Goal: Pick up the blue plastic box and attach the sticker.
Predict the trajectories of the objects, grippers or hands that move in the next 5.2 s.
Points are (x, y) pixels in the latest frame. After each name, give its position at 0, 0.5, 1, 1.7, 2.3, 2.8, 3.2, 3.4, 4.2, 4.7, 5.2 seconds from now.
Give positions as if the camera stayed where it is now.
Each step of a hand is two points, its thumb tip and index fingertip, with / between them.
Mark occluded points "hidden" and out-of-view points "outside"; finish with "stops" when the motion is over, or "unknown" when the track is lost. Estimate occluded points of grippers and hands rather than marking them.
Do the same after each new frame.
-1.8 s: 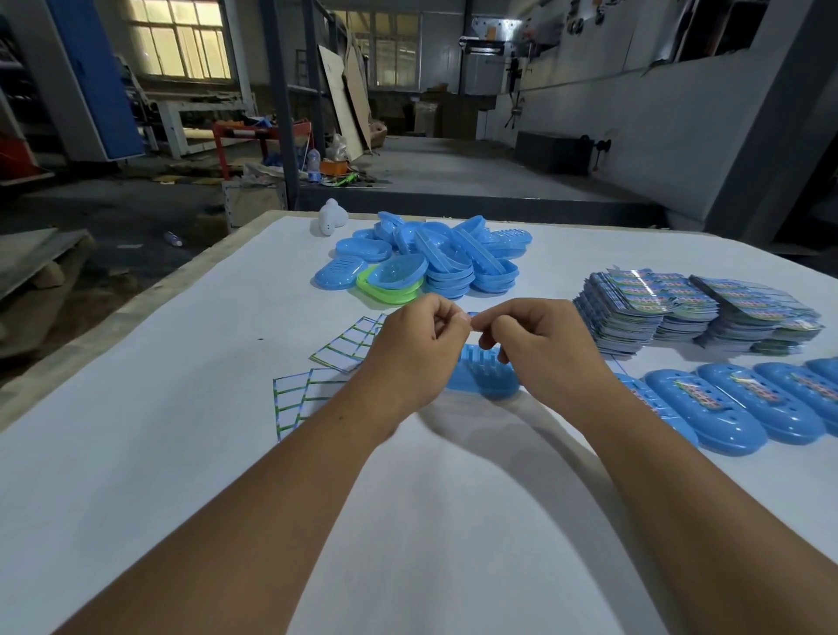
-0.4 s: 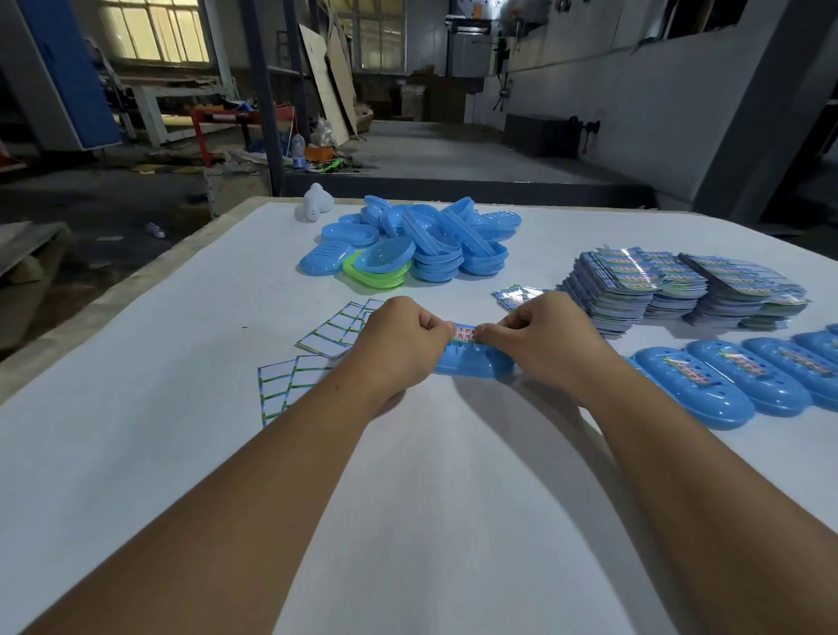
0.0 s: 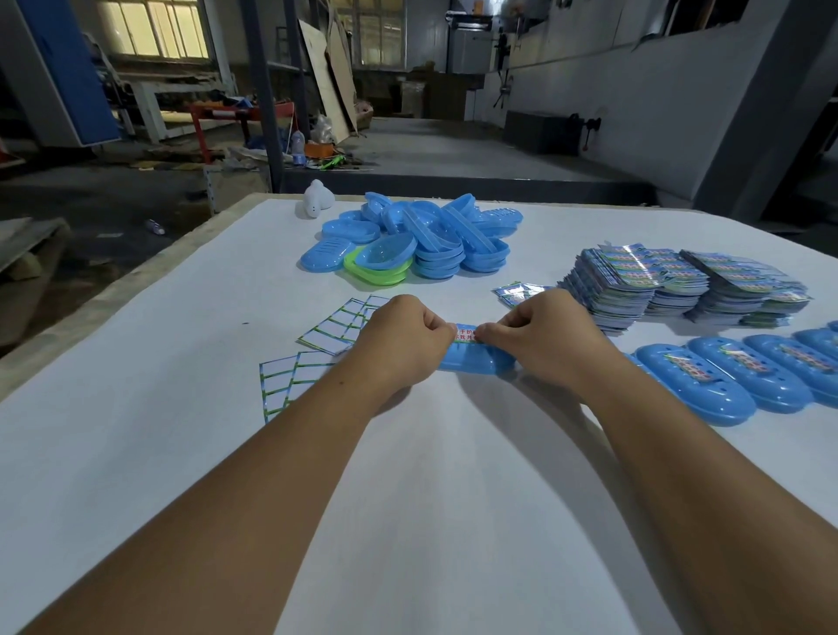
blue plastic soap box: (471, 351) (468, 351) (479, 349) (632, 394) stops
blue plastic soap box: (386, 250) (386, 250) (386, 250) (386, 250) (386, 250) (379, 280) (396, 250) (436, 283) (471, 342) stops
partly used sticker sheet: hidden hidden hidden hidden hidden hidden hidden hidden (384, 332) (386, 328) (383, 311)
left hand: (448, 324)/(442, 349) (458, 320)/(430, 316) (433, 302)/(430, 305) (443, 314)/(437, 308) (414, 296)/(401, 280) (412, 304)/(396, 291) (404, 247)/(392, 260) (413, 248)/(415, 268) (376, 294)/(375, 308) (409, 338)/(367, 291) (395, 324)/(364, 283)
right hand: (477, 326)/(496, 349) (469, 323)/(501, 344) (441, 360)/(439, 311) (558, 376)/(571, 349) (525, 351)/(521, 343) (500, 355)/(511, 346) (494, 332)/(502, 318) (463, 319)/(477, 272) (476, 361)/(475, 326) stops

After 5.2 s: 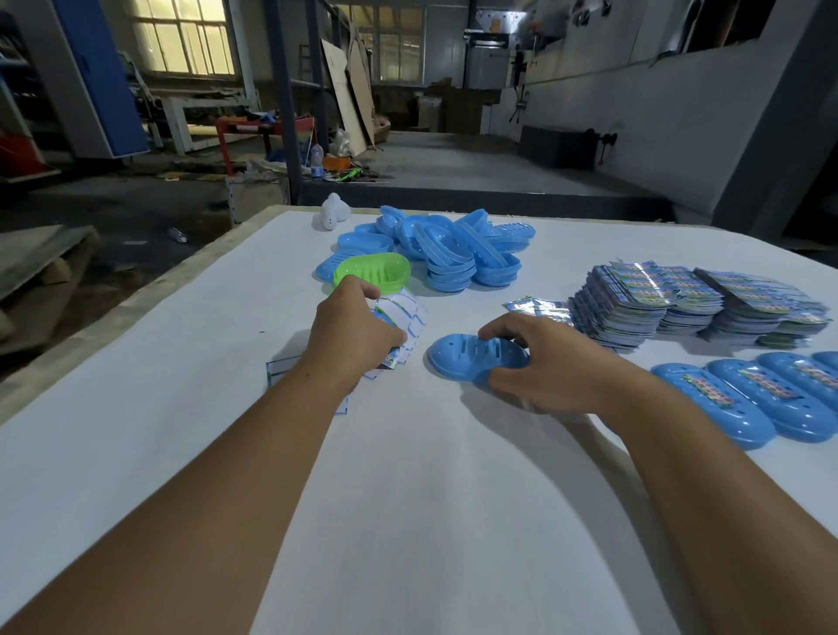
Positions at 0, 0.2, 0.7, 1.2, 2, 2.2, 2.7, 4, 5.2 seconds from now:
partly used sticker sheet: (394, 323) (390, 312) (392, 278) (478, 308) (479, 306) (474, 307) (470, 307) (420, 320) hidden
small colorful sticker: hidden hidden hidden (481, 343) hidden hidden hidden (495, 318) (475, 323)
small colorful sticker: hidden hidden hidden (479, 321) hidden hidden hidden (419, 355) hidden
left hand: (405, 336)/(376, 296) (392, 321)/(365, 291) (385, 287)/(380, 297) (448, 309)/(446, 286) (466, 320)/(455, 282) (467, 320)/(457, 287) (475, 323)/(469, 295) (386, 312)/(402, 309) (475, 322)/(470, 336)
right hand: (481, 375)/(478, 339) (481, 376)/(478, 339) (477, 363)/(481, 322) (492, 308)/(498, 286) (470, 321)/(483, 340) (475, 324)/(476, 342) (481, 329)/(483, 349) (518, 320)/(524, 343) (487, 328)/(478, 346)

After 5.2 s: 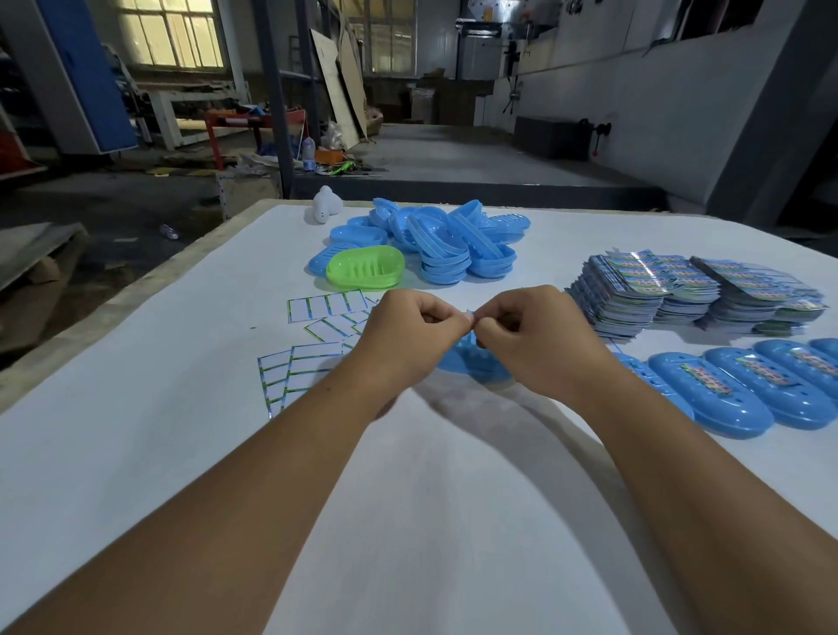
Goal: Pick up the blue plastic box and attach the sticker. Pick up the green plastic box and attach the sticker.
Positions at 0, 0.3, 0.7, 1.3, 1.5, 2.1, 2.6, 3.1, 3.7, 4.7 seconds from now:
blue plastic soap box: (474, 356) (474, 356) (474, 356) (476, 354) (476, 354) (474, 355) (479, 352) (542, 397) (637, 407) hidden
small colorful sticker: (470, 316) (476, 316) (472, 320) (471, 338) (472, 341) (477, 338) (482, 336) hidden hidden hidden
left hand: (470, 314)/(466, 328) (458, 316)/(459, 333) (454, 313)/(448, 335) (454, 330)/(446, 343) (455, 333)/(446, 343) (466, 327)/(445, 338) (461, 325)/(444, 314) (451, 319)/(451, 311) (446, 317)/(449, 321) (389, 283)/(372, 292)
right hand: (482, 320)/(474, 338) (497, 314)/(504, 337) (489, 316)/(506, 343) (480, 333)/(501, 353) (481, 336)/(503, 356) (476, 334)/(507, 352) (467, 332)/(462, 306) (486, 382)/(523, 362) (589, 364)/(559, 343) (492, 358)/(498, 346)

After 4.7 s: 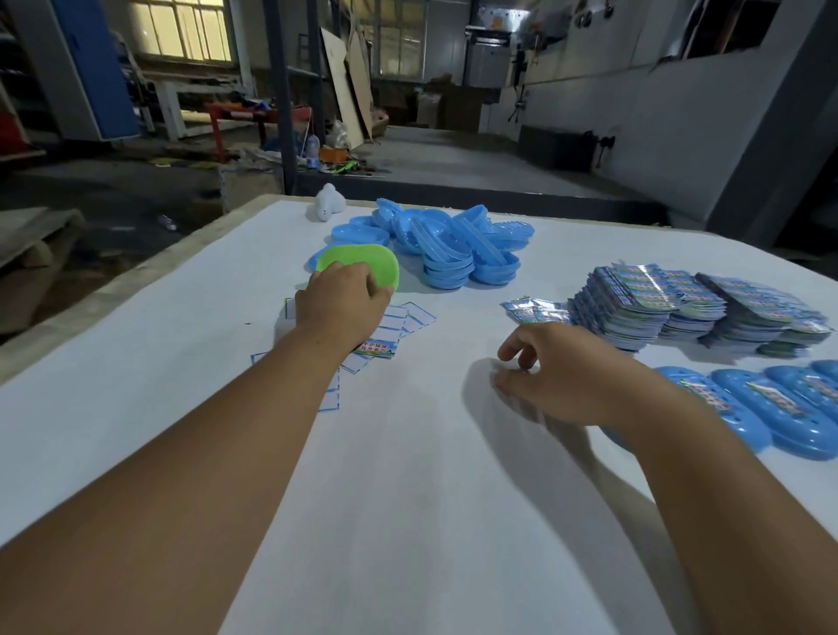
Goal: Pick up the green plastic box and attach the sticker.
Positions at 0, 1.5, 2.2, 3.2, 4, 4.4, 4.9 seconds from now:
green plastic soap box: (357, 267) (461, 297) (473, 370) stops
green plastic soap box: (357, 274) (455, 320) (414, 327) stops
partly used sticker sheet: hidden hidden (372, 356) (443, 287) (468, 276) (469, 277) (464, 284)
small colorful sticker: hidden hidden hidden (450, 327) (472, 314) (470, 317) (483, 317)
left hand: (390, 285)/(372, 294) (427, 305)/(456, 294) (400, 353)/(365, 305) (423, 289)/(427, 291) (443, 317)/(435, 286) (456, 317)/(436, 293) (464, 327)/(445, 309)
right hand: (493, 367)/(500, 355) (461, 325)/(476, 276) (472, 389)/(483, 346) (460, 320)/(466, 298) (486, 309)/(490, 286) (463, 318)/(472, 334) (481, 325)/(485, 348)

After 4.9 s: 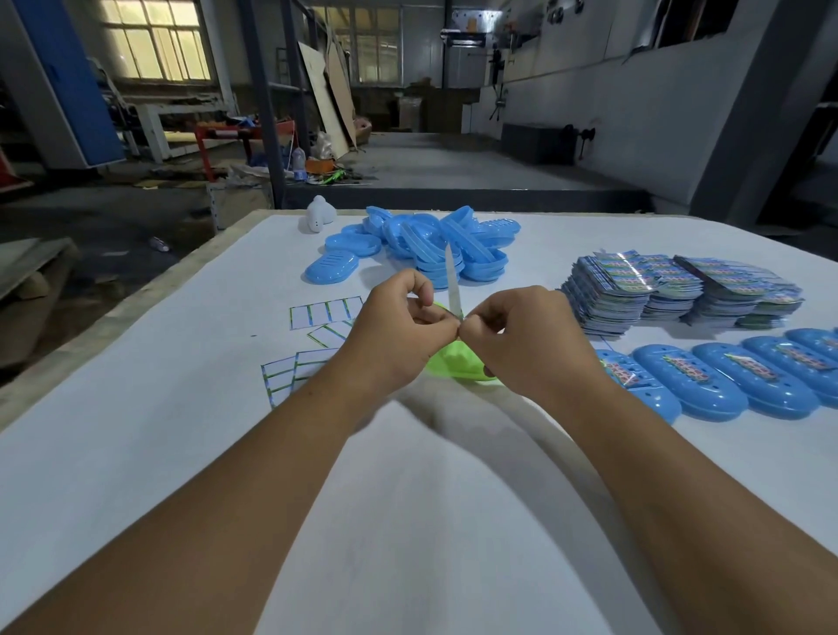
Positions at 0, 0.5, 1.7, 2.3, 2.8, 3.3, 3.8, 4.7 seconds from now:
partly used sticker sheet: (453, 281) (425, 280) (350, 321) stops
small colorful sticker: (474, 312) (485, 312) (466, 314) (466, 306) (463, 317) (463, 339) (464, 342) hidden
left hand: (457, 321)/(437, 306) (388, 309)/(391, 307) (465, 310)/(462, 321) (449, 299)/(451, 309) (455, 310)/(459, 319) (450, 331)/(442, 345) (448, 333)/(438, 343) (453, 324)/(427, 315)
right hand: (472, 318)/(477, 340) (506, 311)/(509, 337) (482, 311)/(484, 336) (486, 304)/(499, 334) (484, 308)/(494, 340) (481, 330)/(503, 353) (479, 336)/(499, 354) (468, 327)/(469, 313)

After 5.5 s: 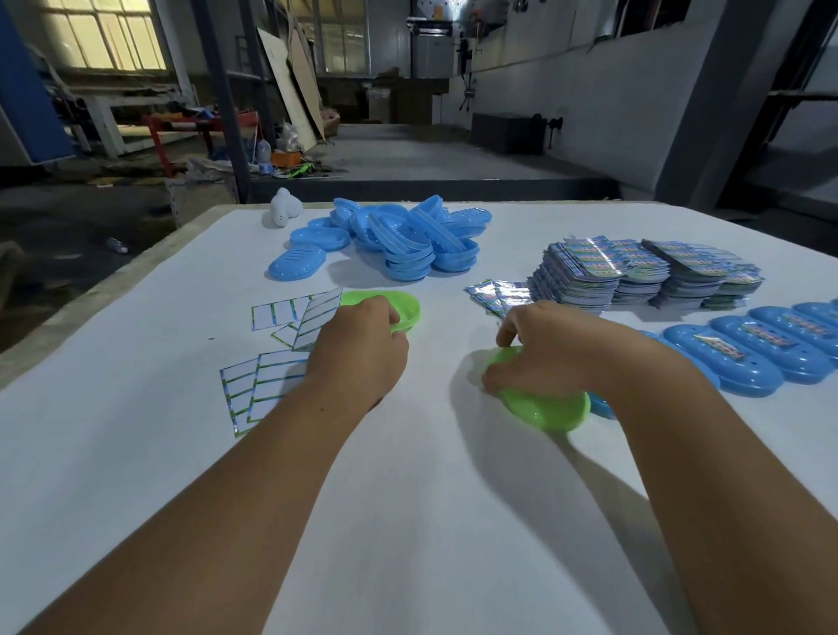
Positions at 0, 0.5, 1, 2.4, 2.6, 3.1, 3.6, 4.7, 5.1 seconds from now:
green plastic soap box: (537, 391) (592, 392) hidden (568, 379) (568, 379) (568, 379) (568, 379) hidden hidden
green plastic soap box: (380, 310) (381, 312) (396, 273) (437, 351) stops
full sticker sheet: hidden hidden hidden (503, 300) (511, 299) (505, 303) (428, 311) (430, 285) (442, 320)
left hand: (396, 325)/(391, 309) (389, 324)/(389, 310) (399, 278)/(395, 284) (441, 336)/(434, 321) (440, 336)/(434, 321) (441, 337)/(435, 323) (405, 267)/(409, 300) (401, 283)/(390, 262) (400, 285)/(400, 261)
right hand: (484, 375)/(506, 353) (543, 352)/(506, 326) (467, 334)/(465, 308) (500, 317)/(520, 311) (509, 325)/(536, 329) (540, 325)/(541, 322) (434, 317)/(450, 317) (444, 314)/(453, 259) (435, 299)/(439, 274)

